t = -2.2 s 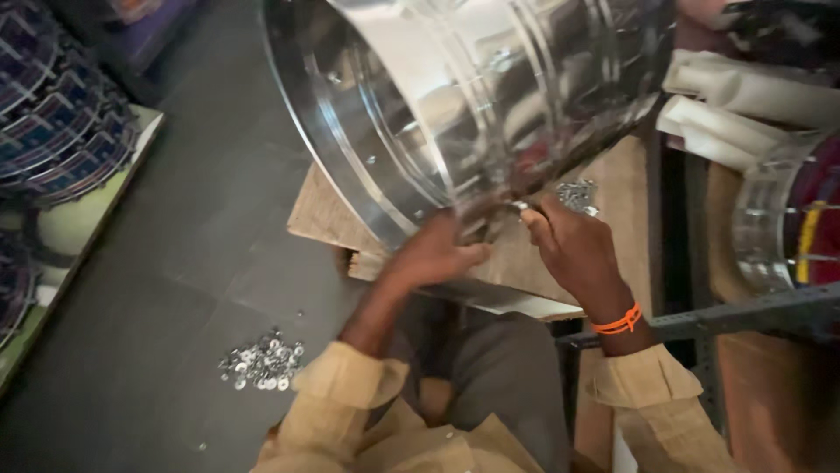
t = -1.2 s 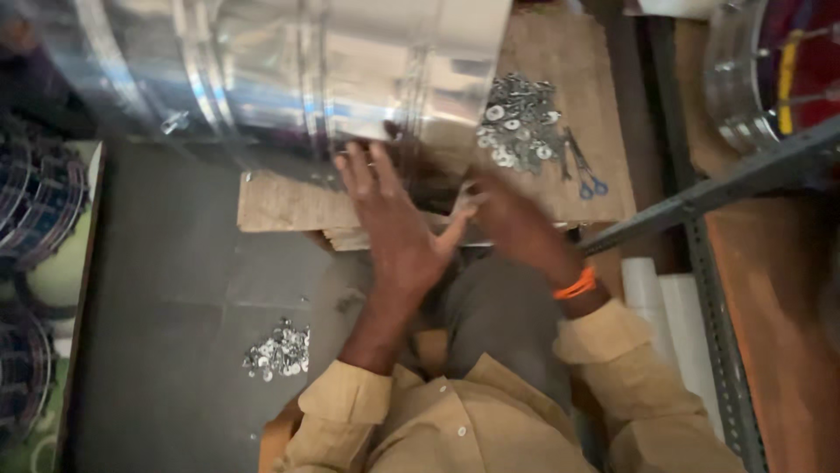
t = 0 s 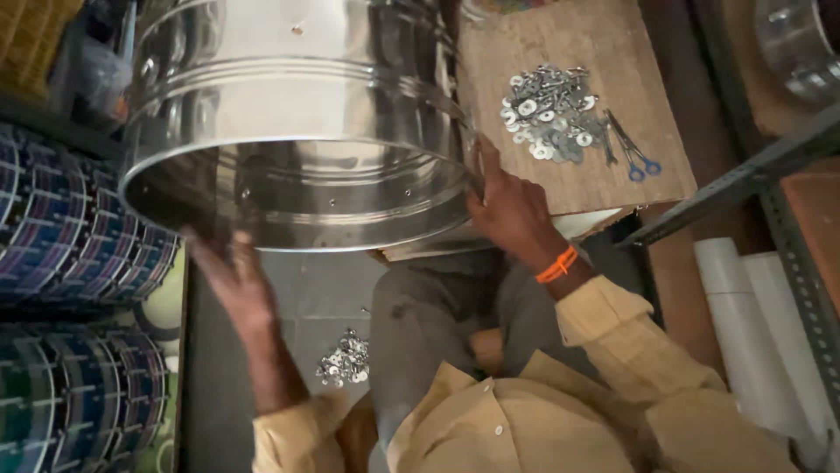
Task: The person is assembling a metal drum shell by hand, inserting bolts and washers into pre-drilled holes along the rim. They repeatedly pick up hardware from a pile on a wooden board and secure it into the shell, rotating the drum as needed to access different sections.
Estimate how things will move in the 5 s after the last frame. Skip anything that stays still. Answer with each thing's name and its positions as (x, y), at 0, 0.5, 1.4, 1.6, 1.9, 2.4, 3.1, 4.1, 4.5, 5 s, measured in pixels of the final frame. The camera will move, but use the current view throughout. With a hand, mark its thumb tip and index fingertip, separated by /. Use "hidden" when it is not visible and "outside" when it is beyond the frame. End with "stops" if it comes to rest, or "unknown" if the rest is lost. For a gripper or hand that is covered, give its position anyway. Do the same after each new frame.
shiny steel drum shell: (299, 112) (268, 97) (318, 100) (322, 135) stops
silver eye bolt with washer: hidden hidden hidden hidden hidden hidden (541, 220) (534, 248) (546, 243) (597, 229)
left hand: (248, 230)/(187, 220) (235, 172)/(249, 175) (385, 240)/(390, 225) (404, 297)/(397, 285) (387, 301)/(379, 295) (404, 303)/(390, 307) (512, 268)/(507, 254) (530, 257)/(526, 234) (549, 248)/(549, 231) (551, 158)/(564, 136)
right hand: (468, 199)/(485, 132) (455, 225)/(475, 164) (528, 238)/(529, 185) (606, 189)/(606, 157) (618, 165)/(629, 137) (587, 98)/(583, 87) (560, 214)/(556, 211) (549, 251)/(542, 246) (561, 246)/(551, 240) (611, 233)/(604, 225)

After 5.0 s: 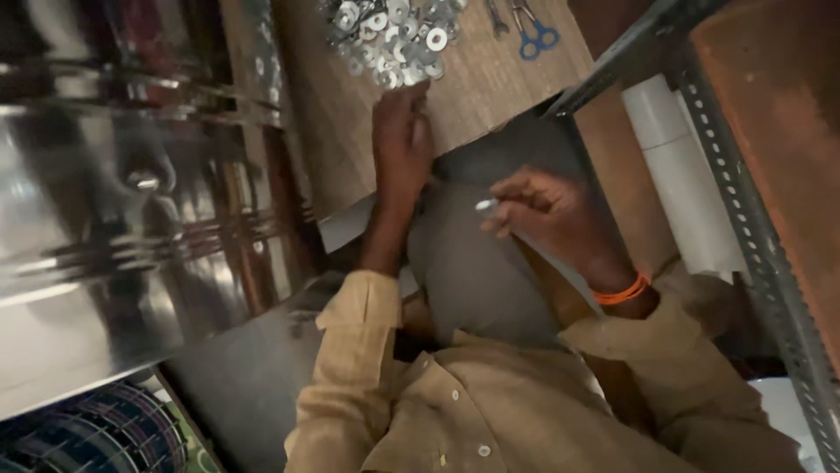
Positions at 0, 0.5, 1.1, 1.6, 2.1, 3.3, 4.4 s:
silver eye bolt with washer: (487, 205) (494, 197) (500, 202) (506, 200) (503, 196) (203, 196) (182, 220)
left hand: (419, 114)/(425, 81) (414, 74)/(423, 42) (444, 29)/(438, 16) (422, 34)/(424, 22) (430, 27)/(430, 25) (260, 311)/(265, 307) (208, 195)/(214, 164)
right hand: (503, 206)/(494, 197) (510, 199)/(502, 191) (516, 203)/(507, 194) (522, 204)/(512, 193) (518, 203)/(509, 193) (226, 193)/(214, 180) (190, 218)/(175, 203)

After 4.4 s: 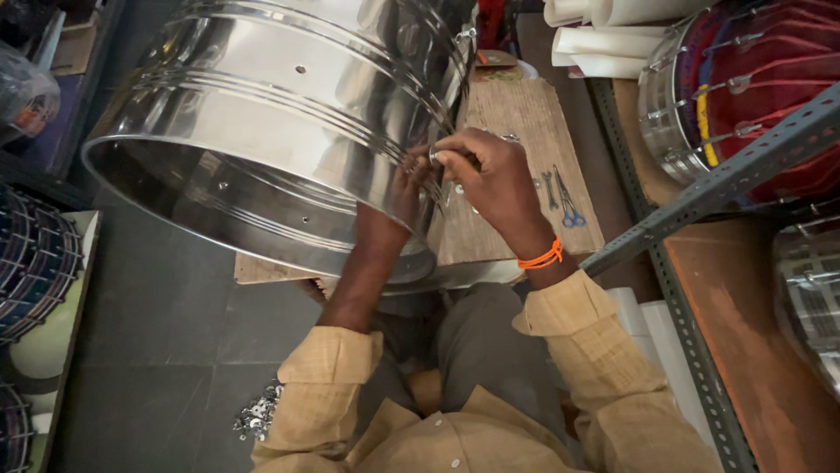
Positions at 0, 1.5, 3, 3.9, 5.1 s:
silver eye bolt with washer: (434, 156) (427, 163) (424, 164) (424, 166) (438, 177)
left hand: (423, 163)/(426, 153) (418, 173)/(418, 155) (419, 168)/(417, 157) (413, 169)/(408, 146) (423, 171)/(433, 161)
right hand: (442, 156)/(438, 147) (435, 165)/(444, 156) (435, 161)/(445, 162) (435, 159)/(444, 159) (442, 183)/(448, 166)

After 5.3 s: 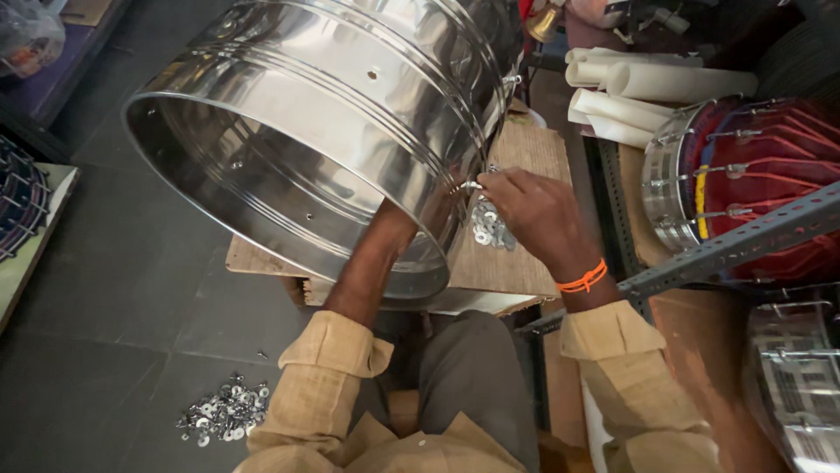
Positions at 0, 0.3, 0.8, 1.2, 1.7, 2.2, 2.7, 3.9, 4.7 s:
silver eye bolt with washer: (472, 185) (474, 176) (473, 177) (476, 176) (472, 175) (472, 178) (470, 177) (482, 159) (482, 159)
left hand: (444, 176)/(454, 167) (458, 174)/(460, 166) (455, 178)/(459, 163) (456, 178)/(459, 152) (461, 175)/(459, 161) (454, 177)/(457, 159) (447, 184)/(453, 160) (389, 299)/(388, 306) (403, 337)/(398, 332)
right hand: (486, 193)/(484, 178) (480, 172)/(485, 190) (477, 184)/(485, 175) (478, 183)/(486, 175) (475, 176)/(491, 191) (476, 169)/(489, 199) (475, 189)/(490, 175) (527, 240)/(527, 235) (516, 188)/(519, 183)

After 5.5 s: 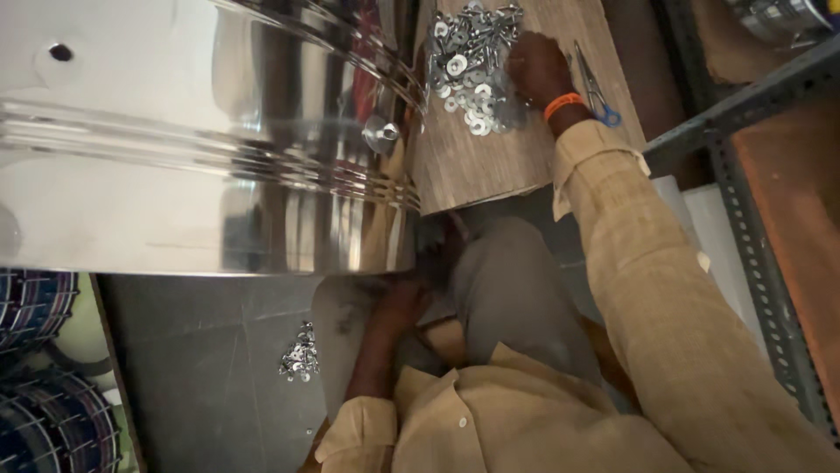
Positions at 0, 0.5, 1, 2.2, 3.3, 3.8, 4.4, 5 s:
silver eye bolt with washer: hidden hidden hidden (479, 204) (428, 281) (426, 275) (440, 250) (460, 233)
left hand: (431, 297)/(429, 290) (442, 282)/(447, 280) (438, 286)/(443, 282) (423, 255)/(453, 268) (424, 255)/(436, 248) (422, 251)/(432, 245) (436, 251)/(440, 243) (436, 249)/(442, 231)
right hand: (516, 57)/(518, 55) (523, 78)/(511, 77) (527, 73)/(527, 73) (491, 211)/(492, 209) (434, 269)/(424, 250) (431, 304)/(423, 294) (450, 259)/(449, 249) (473, 231)/(473, 225)

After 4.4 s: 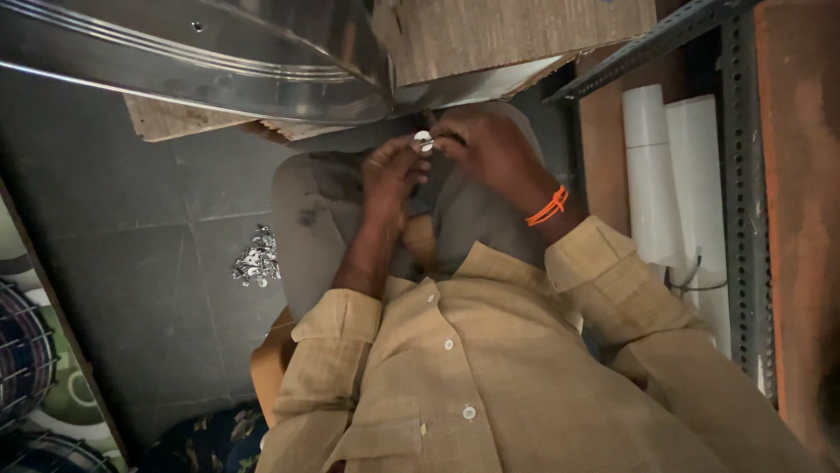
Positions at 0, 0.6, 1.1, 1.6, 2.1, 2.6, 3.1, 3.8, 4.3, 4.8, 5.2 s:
silver eye bolt with washer: (424, 142) (450, 116) (465, 53) (388, 16) (386, 35) (396, 37) (396, 59) (396, 60) (400, 66) (396, 76) (393, 75)
left hand: (417, 147)/(421, 139) (418, 143)/(425, 122) (399, 158)/(404, 141) (348, 196)/(349, 180) (336, 193)/(342, 187) (297, 119)/(297, 124) (370, 60)/(379, 26) (382, 58)/(380, 25) (386, 65)/(387, 31) (385, 57)/(386, 74) (385, 69)/(384, 59)
right hand: (438, 145)/(437, 134) (465, 113)/(464, 108) (480, 53)/(479, 43) (411, 20)/(411, 9) (404, 39)/(405, 32) (403, 44)/(402, 30) (404, 65)/(404, 56) (407, 65)/(410, 59) (407, 71)/(410, 68) (403, 86)/(408, 70) (401, 78)/(413, 80)

